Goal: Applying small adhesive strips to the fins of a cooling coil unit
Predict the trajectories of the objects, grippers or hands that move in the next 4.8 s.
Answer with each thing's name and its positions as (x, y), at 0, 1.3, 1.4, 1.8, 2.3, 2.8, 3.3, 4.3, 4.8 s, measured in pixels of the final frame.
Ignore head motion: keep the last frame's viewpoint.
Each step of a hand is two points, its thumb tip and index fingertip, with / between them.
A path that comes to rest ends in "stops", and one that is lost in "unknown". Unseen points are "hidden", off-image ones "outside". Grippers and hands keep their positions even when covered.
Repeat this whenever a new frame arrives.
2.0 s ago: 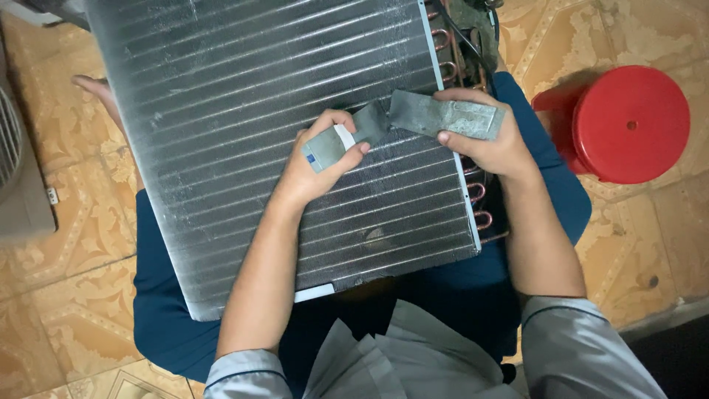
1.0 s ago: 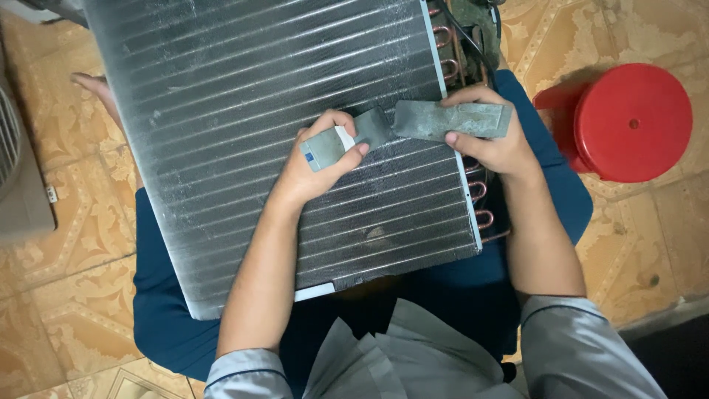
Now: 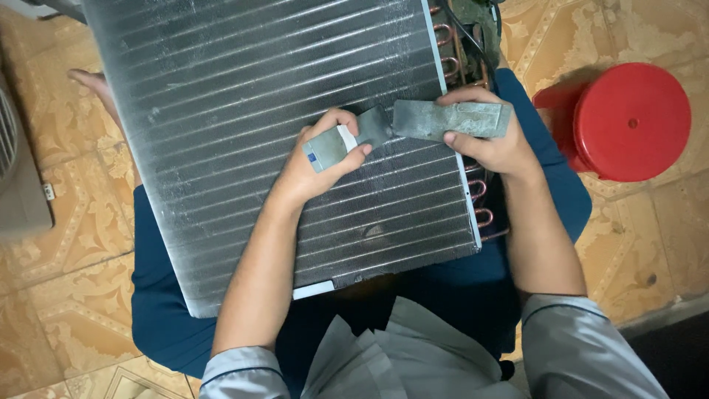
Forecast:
right hand: (439, 142)/(441, 106) (439, 144)/(441, 107) (439, 146)/(441, 107) (440, 149)/(442, 112) (443, 146)/(445, 113) (443, 142)/(447, 109) (444, 144)/(447, 111) (436, 158)/(437, 123) (438, 149)/(439, 121)

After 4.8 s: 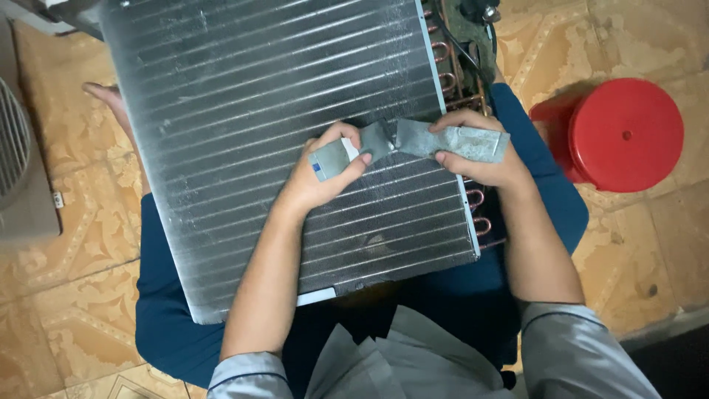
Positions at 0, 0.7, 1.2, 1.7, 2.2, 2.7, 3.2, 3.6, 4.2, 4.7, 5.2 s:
metal strip with white and blue stickers: (349, 151) (350, 153) (349, 150) (349, 151) (350, 150) (348, 149) (348, 151) (350, 149) (345, 143) (345, 146) (358, 136)
plain worn gray metal strip: (452, 141) (451, 144) (452, 141) (451, 139) (451, 140) (449, 138) (450, 139) (450, 136) (458, 128) (460, 119) (454, 125)
left hand: (366, 157)/(358, 143) (367, 159)/(357, 144) (368, 158)/(357, 144) (366, 159)/(356, 144) (366, 158)/(357, 144) (366, 157)/(356, 144) (367, 156)/(358, 144) (369, 155)/(360, 143) (362, 154)/(355, 139) (362, 154)/(354, 139) (372, 155)/(361, 129)
right hand: (436, 158)/(437, 131) (434, 159)/(435, 132) (435, 157)/(435, 127) (435, 157)/(434, 129) (433, 157)/(433, 126) (432, 158)/(432, 126) (430, 159)/(429, 125) (434, 156)/(433, 121) (439, 151)/(440, 117) (440, 137)/(446, 100) (429, 149)/(439, 104)

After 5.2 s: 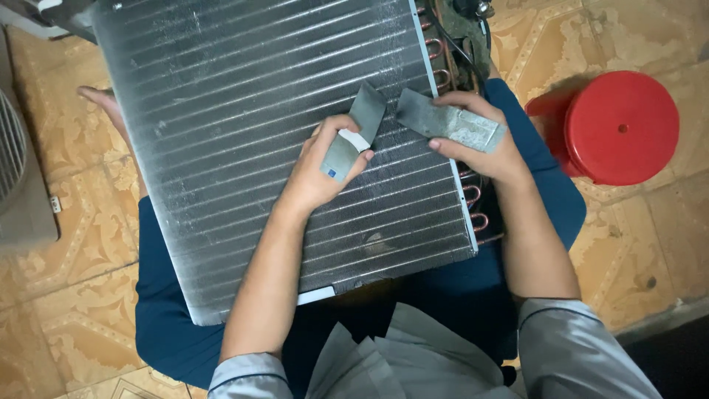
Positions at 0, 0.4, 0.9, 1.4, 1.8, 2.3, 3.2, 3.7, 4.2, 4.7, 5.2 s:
metal strip with white and blue stickers: (353, 134) (350, 139) (338, 134) (334, 144) stops
plain worn gray metal strip: (450, 122) (450, 118) (459, 116) (457, 119) (451, 145) (439, 142) stops
left hand: (367, 153)/(357, 126) (364, 158)/(355, 132) (348, 145)/(342, 128) (337, 143)/(345, 139) (353, 146)/(349, 138) (354, 145)/(347, 138) (353, 144)/(346, 138) (351, 142)/(345, 137) (360, 157)/(344, 138) stops
right hand: (425, 146)/(435, 101) (428, 145)/(437, 103) (432, 141)/(439, 101) (429, 141)/(433, 105) (429, 176)/(434, 129) (421, 169)/(425, 128) stops

